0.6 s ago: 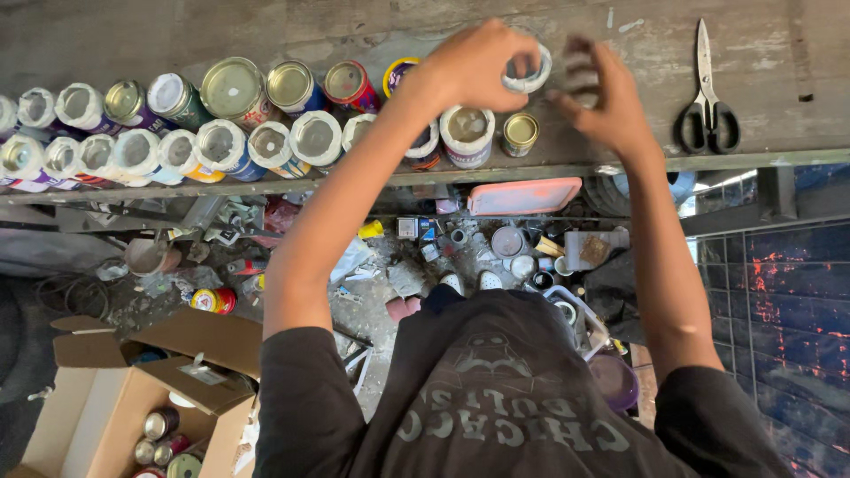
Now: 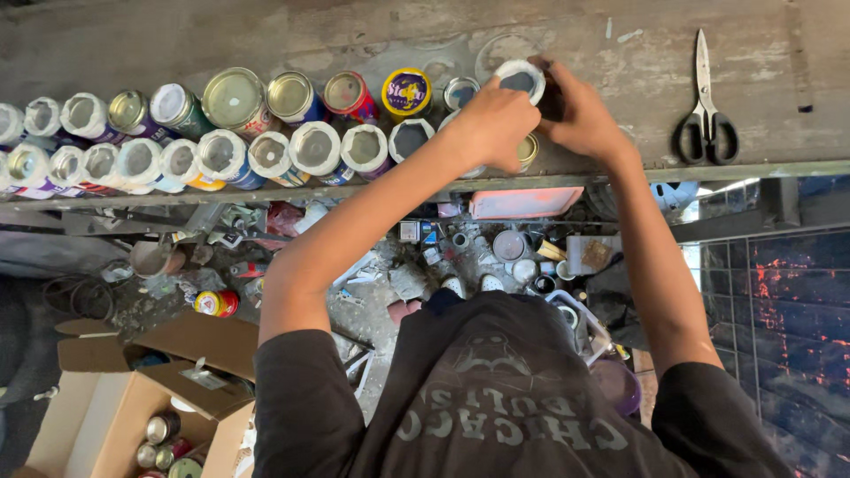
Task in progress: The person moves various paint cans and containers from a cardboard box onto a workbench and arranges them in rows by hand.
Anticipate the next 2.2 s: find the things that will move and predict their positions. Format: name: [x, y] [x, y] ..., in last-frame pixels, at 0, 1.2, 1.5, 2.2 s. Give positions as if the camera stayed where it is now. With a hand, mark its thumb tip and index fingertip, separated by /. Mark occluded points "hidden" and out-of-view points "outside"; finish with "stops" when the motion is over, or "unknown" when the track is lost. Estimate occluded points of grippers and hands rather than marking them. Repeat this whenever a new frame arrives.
white-rimmed paint can with dark gray top: [519, 84] [530, 96] [520, 95] [511, 104]
left hand: [504, 157]/[507, 139] [513, 147]/[520, 105] [506, 98]/[497, 72] [357, 111]/[345, 78]
right hand: [530, 125]/[529, 65] [530, 136]/[539, 69] [524, 135]/[536, 66] [534, 97]/[509, 30]

